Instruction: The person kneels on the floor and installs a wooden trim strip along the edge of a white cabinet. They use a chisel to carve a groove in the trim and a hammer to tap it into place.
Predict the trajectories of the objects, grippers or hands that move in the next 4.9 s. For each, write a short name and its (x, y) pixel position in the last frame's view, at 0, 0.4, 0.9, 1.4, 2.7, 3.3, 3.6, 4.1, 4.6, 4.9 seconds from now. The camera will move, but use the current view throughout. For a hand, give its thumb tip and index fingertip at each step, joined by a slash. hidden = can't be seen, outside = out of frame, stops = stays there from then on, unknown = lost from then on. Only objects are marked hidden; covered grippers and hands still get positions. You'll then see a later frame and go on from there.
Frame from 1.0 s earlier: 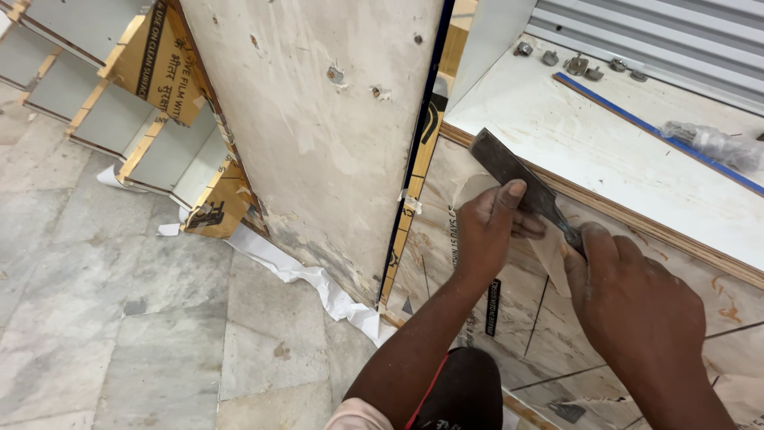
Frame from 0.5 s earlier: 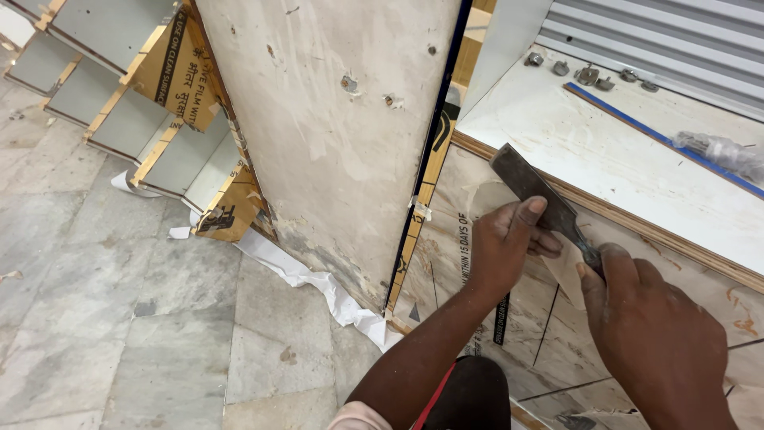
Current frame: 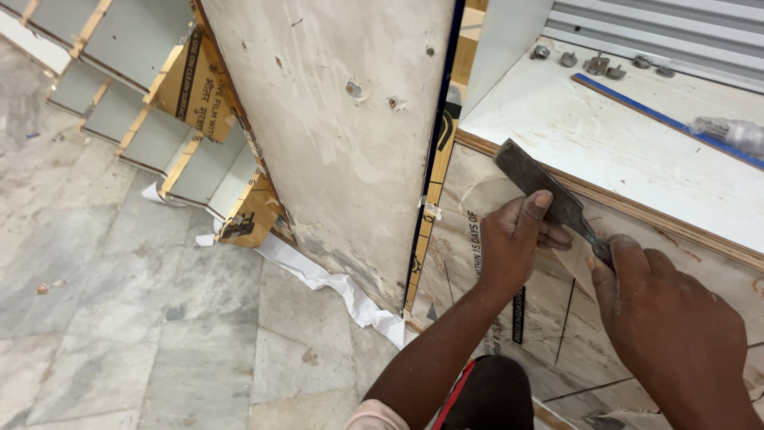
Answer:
dark metal chisel: (556, 201) (557, 199) (546, 192) (543, 189) (532, 182) (530, 180) (532, 178) (531, 175) stops
left hand: (544, 196)/(560, 213) (541, 194)/(556, 210) (532, 189)/(549, 207) (529, 184)/(546, 204) (514, 174)/(533, 189) (512, 172)/(534, 193) (514, 171)/(535, 192) (513, 167)/(536, 190) stops
right hand: (601, 275)/(629, 258) (597, 271)/(622, 253) (587, 261)/(613, 245) (582, 257)/(611, 241) (570, 244)/(598, 233) (572, 245)/(603, 236) (575, 242)/(607, 236) (579, 236)/(614, 225) (580, 231)/(614, 221) (578, 225)/(614, 223)

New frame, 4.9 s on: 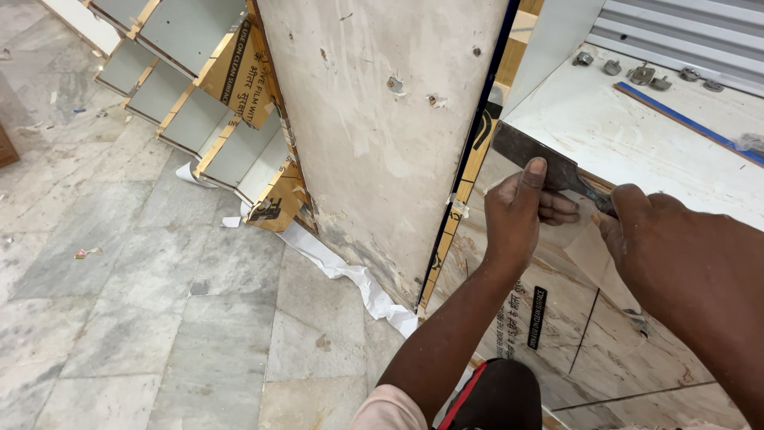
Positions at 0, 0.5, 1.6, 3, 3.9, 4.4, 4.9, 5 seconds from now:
dark metal chisel: (555, 171) (614, 217) (672, 257) (654, 236) (632, 224) (619, 220) stops
left hand: (536, 162)/(560, 188) (599, 216)/(605, 237) (613, 248)/(615, 243) (611, 217)/(625, 232) (591, 205)/(608, 217) (581, 202)/(599, 217) stops
right hand: (602, 224)/(638, 224) (649, 295)/(674, 294) (695, 334)/(729, 332) (695, 301)/(727, 292) (676, 293)/(711, 285) (666, 292)/(699, 287) stops

